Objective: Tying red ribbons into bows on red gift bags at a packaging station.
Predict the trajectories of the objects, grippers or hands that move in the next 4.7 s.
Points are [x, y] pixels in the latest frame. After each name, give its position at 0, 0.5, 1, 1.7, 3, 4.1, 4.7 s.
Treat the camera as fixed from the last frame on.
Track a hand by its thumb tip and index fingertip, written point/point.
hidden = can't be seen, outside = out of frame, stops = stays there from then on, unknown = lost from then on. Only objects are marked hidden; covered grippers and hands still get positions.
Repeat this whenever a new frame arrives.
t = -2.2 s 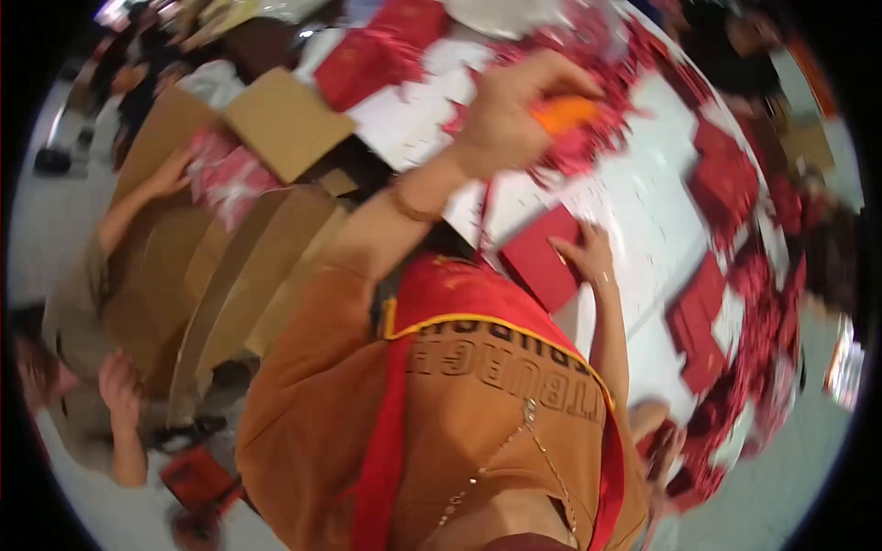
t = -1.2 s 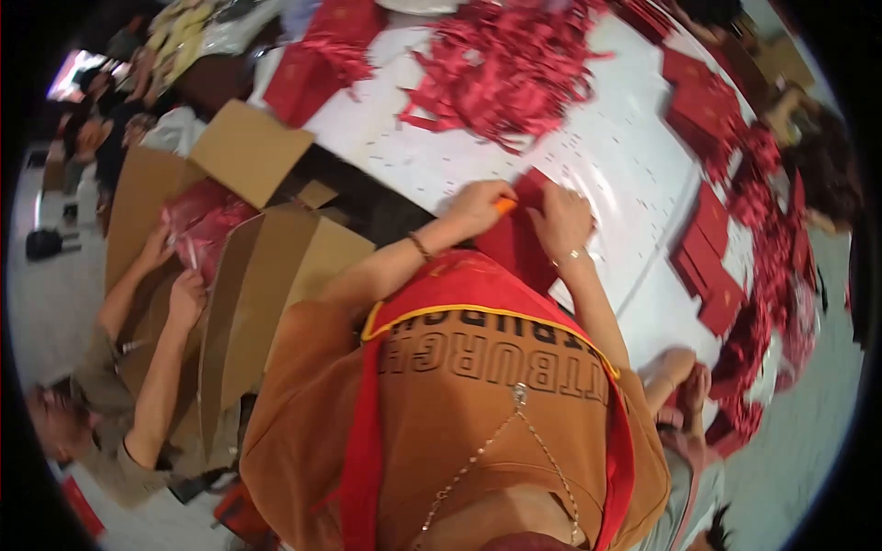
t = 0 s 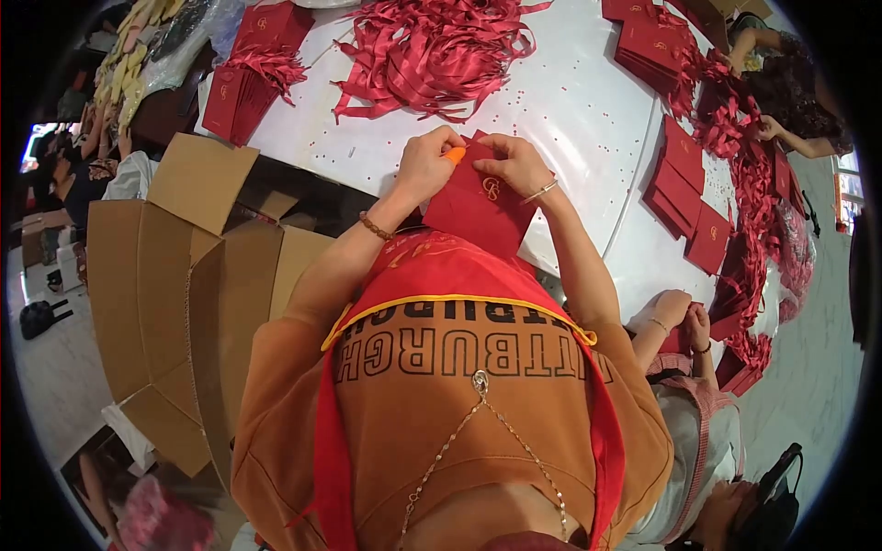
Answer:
left hand: [459, 151]/[461, 146] [464, 152]/[467, 149] [459, 147]/[462, 143] [466, 154]/[467, 149] [466, 157]/[467, 153] [462, 153]/[462, 153] [473, 164]/[472, 161]
right hand: [478, 164]/[475, 150] [479, 169]/[474, 150] [484, 165]/[480, 147] [479, 169]/[478, 152] [486, 175]/[486, 155] stops

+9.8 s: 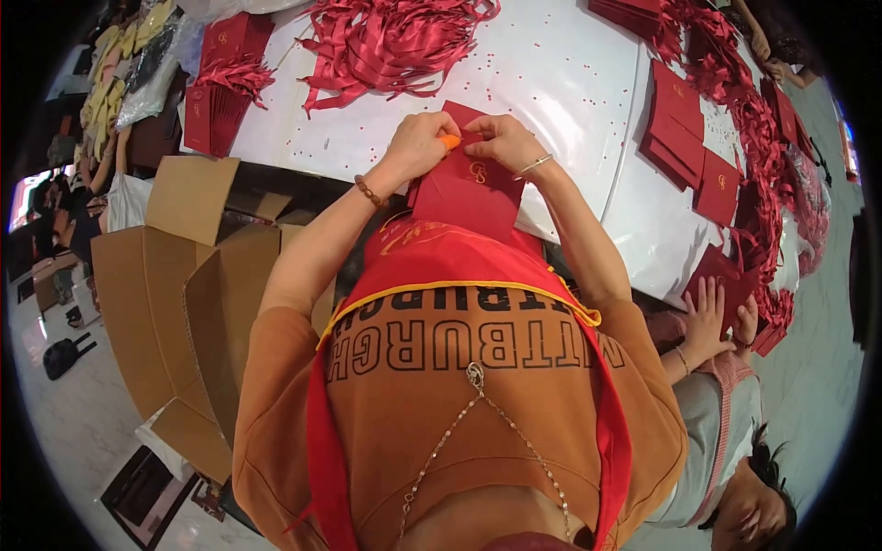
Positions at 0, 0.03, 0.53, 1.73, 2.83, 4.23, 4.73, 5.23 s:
red satin ribbon: hidden hidden hidden [457, 133] [442, 113] [422, 120] [421, 122] [411, 130]
left hand: [452, 139]/[452, 136] [452, 138]/[453, 135] [462, 140]/[457, 133] [429, 155]/[427, 120] [438, 129]/[437, 124] [469, 144]/[466, 142] stops
right hand: [468, 151]/[467, 136] [468, 151]/[466, 136] [464, 150]/[462, 134] [477, 141]/[484, 128] [486, 149]/[493, 131] [490, 154]/[492, 136] [489, 154]/[490, 143] [484, 155]/[480, 139]

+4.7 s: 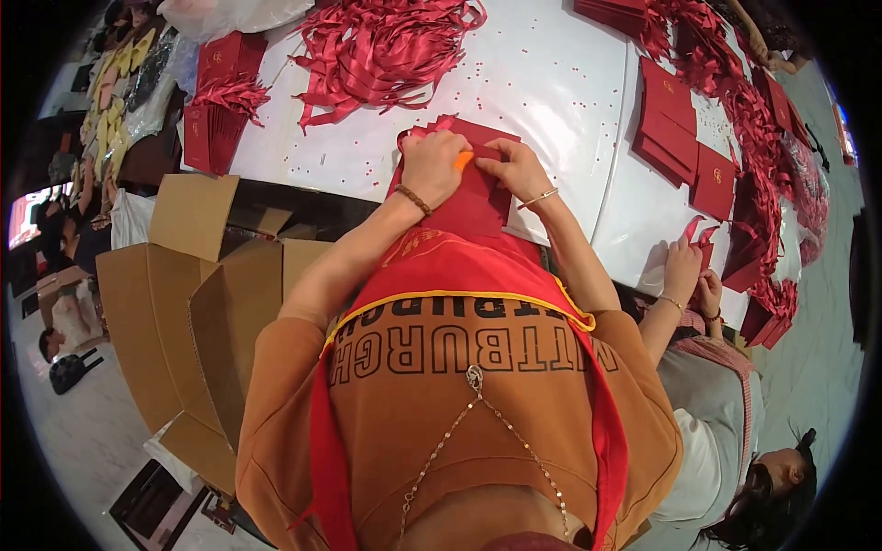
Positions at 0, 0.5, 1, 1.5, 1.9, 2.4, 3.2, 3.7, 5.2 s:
red gift bag with gold logo: [456, 200] [456, 197] [456, 197] [453, 196] [455, 195] [445, 190] [437, 188] [465, 152] [469, 187]
red satin ribbon: [412, 134] [403, 142] [402, 146] [430, 121] [430, 121] [418, 162] [457, 102] [486, 103] [480, 116]
left hand: [460, 153]/[463, 147] [461, 153]/[460, 148] [459, 153]/[459, 145] [459, 154]/[463, 146] [466, 150]/[468, 141] [461, 147]/[455, 154] [459, 67]/[455, 70] [454, 110]/[469, 106] [392, 115]/[385, 112]
right hand: [480, 162]/[481, 151] [476, 163]/[471, 148] [477, 162]/[476, 147] [474, 164]/[477, 148] [481, 158]/[482, 143] [469, 160]/[469, 146] [473, 165]/[472, 150] [515, 160]/[521, 147] [476, 149]/[492, 143]

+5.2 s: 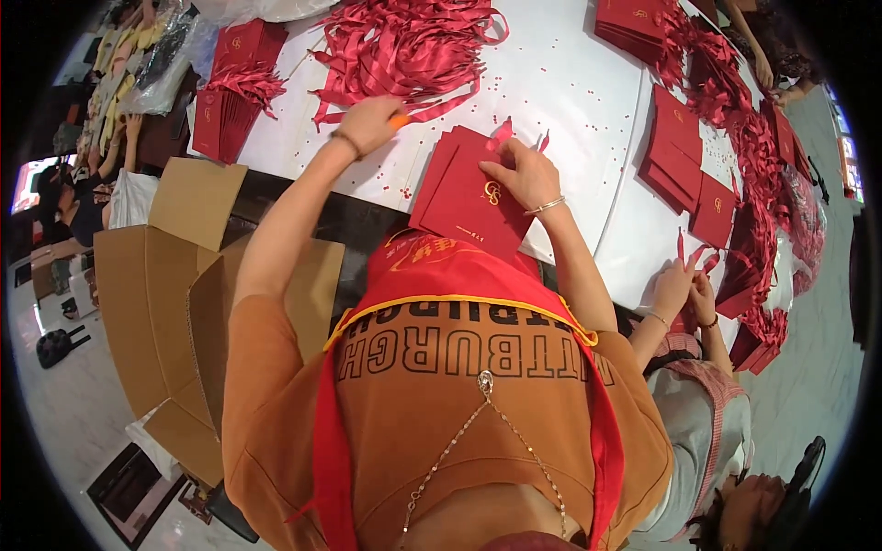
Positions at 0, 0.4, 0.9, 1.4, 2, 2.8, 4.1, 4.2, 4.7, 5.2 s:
red satin ribbon: [438, 109] [439, 91] [359, 170] [370, 171] [371, 171] [432, 161] [400, 123] [420, 129] [456, 138] [417, 152]
left hand: [408, 121]/[400, 118] [473, 78]/[463, 75] [463, 157]/[469, 153] [466, 158]/[467, 154] [469, 157]/[470, 149] [471, 144]/[464, 150] [305, 141]/[330, 81] [322, 120]/[340, 60] [444, 156]/[442, 151] [481, 168]/[482, 160]
right hand: [488, 163]/[504, 158] [485, 167]/[497, 154] [479, 170]/[486, 151] [478, 171]/[480, 152] [479, 173]/[479, 153] [466, 176]/[478, 162] [463, 162]/[463, 146] [456, 163]/[455, 145] [476, 170]/[485, 144] [496, 180]/[507, 161]

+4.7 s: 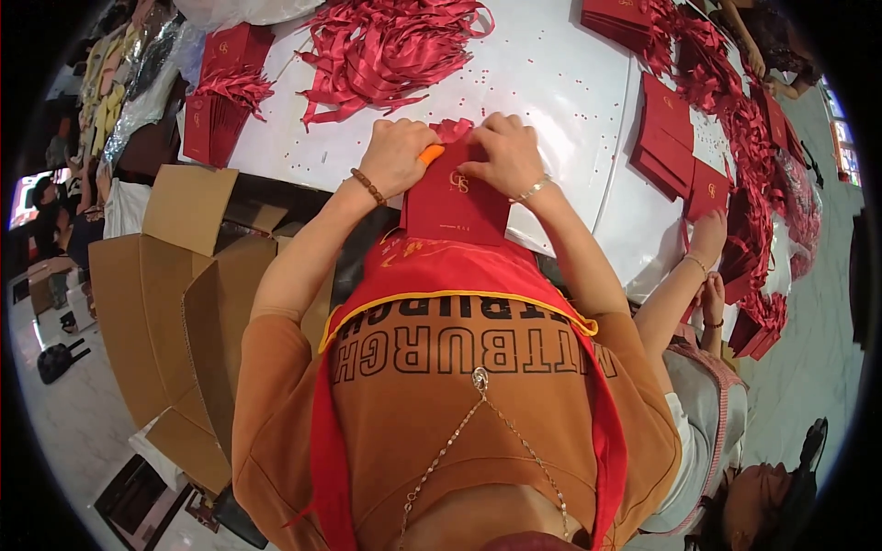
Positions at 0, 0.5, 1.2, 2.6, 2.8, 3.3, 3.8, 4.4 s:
red gift bag with gold logo: [458, 193] [461, 201] [461, 204] [450, 190] [450, 190] [446, 188] [479, 149] [457, 107]
red satin ribbon: [492, 128] [492, 130] [496, 132] [495, 132] [495, 133] [462, 141] [523, 90] [504, 60]
red satin ribbon: [448, 131] [409, 146] [410, 148] [425, 150] [425, 149] [471, 100] [509, 115] [483, 67]
left hand: [436, 149]/[434, 144] [474, 161]/[475, 153] [477, 163]/[476, 153] [474, 113]/[469, 122] [472, 111]/[472, 121] [474, 57]/[479, 60] [468, 115]/[471, 101] [409, 107]/[409, 86]
right hand: [469, 163]/[478, 137] [489, 172]/[500, 153] [489, 171]/[494, 155] [486, 176]/[487, 160] [492, 168]/[495, 153] [482, 185]/[484, 157] [522, 142]/[543, 112] [500, 91]/[525, 66]

